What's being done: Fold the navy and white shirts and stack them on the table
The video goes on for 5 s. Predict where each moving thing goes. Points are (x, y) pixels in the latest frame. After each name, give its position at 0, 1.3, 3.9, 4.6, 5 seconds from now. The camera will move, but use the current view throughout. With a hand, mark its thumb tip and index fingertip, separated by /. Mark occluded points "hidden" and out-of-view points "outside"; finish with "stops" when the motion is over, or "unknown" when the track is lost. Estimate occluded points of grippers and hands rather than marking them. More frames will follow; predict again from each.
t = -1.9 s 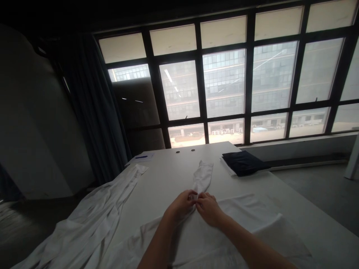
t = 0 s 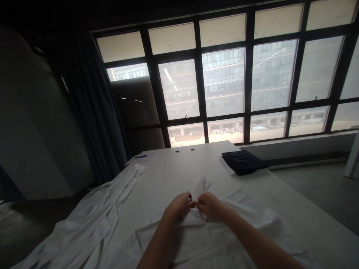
white long-sleeved shirt: (205, 238) (205, 231) stops
left hand: (193, 204)/(192, 199) (193, 185)/(192, 188) (156, 197)/(152, 204) (191, 201)/(193, 198) (195, 209)/(194, 196)

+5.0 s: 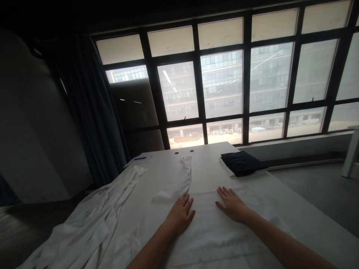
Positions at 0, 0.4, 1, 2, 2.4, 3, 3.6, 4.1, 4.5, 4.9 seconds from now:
white long-sleeved shirt: (206, 233) (207, 231) (205, 225) (203, 226) (203, 226) (202, 226) (202, 227) (203, 227) stops
left hand: (194, 212)/(193, 199) (167, 245)/(168, 227) (172, 217)/(173, 207) unknown
right hand: (217, 203)/(217, 191) (254, 204)/(251, 191) (234, 200)/(234, 190) (236, 200)/(235, 191) (236, 200)/(234, 191) (236, 200)/(235, 191) (236, 200)/(235, 191) (235, 200)/(234, 191) (237, 200)/(236, 190) (266, 200)/(261, 189)

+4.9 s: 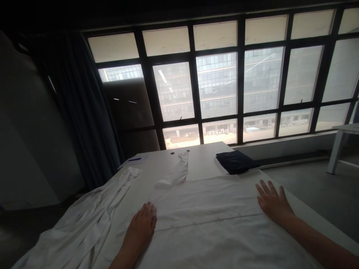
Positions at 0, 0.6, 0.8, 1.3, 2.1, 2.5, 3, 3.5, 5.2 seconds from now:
white long-sleeved shirt: (201, 223) (197, 225) (196, 225) (186, 212) (184, 204) (184, 206) (184, 206) (184, 208) (184, 212)
left hand: (157, 220)/(157, 209) (156, 246)/(154, 223) (152, 247)/(150, 225) (141, 238)/(137, 220) (167, 228)/(164, 209) (169, 233)/(167, 212) (142, 245)/(144, 240) outside unknown
right hand: (258, 197)/(254, 186) (240, 222)/(237, 205) (239, 218)/(237, 202) (216, 200)/(215, 189) (213, 193)/(213, 185) (190, 220)/(190, 203) (228, 196)/(227, 186) (210, 211)/(207, 203) (238, 220)/(237, 218)

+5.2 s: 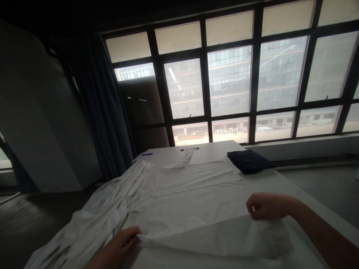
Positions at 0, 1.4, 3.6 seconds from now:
white long-sleeved shirt: (196, 205) (193, 204) (191, 215)
right hand: (255, 217)/(253, 216) (242, 187)/(242, 187) (216, 179)/(216, 172)

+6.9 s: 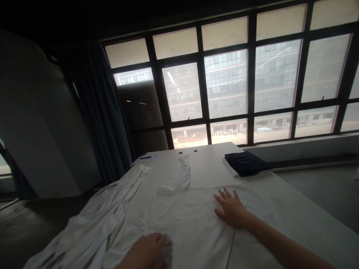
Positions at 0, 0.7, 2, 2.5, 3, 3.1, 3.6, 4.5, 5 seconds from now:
right hand: (216, 211)/(215, 196) (236, 192)/(237, 183) (216, 197)/(218, 189) unknown

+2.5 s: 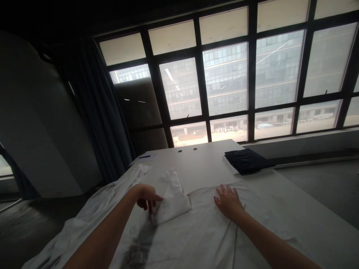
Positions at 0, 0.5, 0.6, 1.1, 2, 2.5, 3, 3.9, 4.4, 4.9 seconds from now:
white long-sleeved shirt: (199, 229) (201, 226) (201, 226) (201, 230) (196, 229) (196, 232) (199, 231) (202, 225) (202, 219) (204, 219)
left hand: (163, 196)/(157, 194) (174, 180)/(171, 178) (174, 178)/(171, 177) (171, 202)/(174, 200) (153, 199)/(153, 201) (150, 199)/(151, 200) (157, 197)/(160, 194) (174, 197)/(171, 200) (170, 194)/(172, 191) (169, 192)/(169, 192)

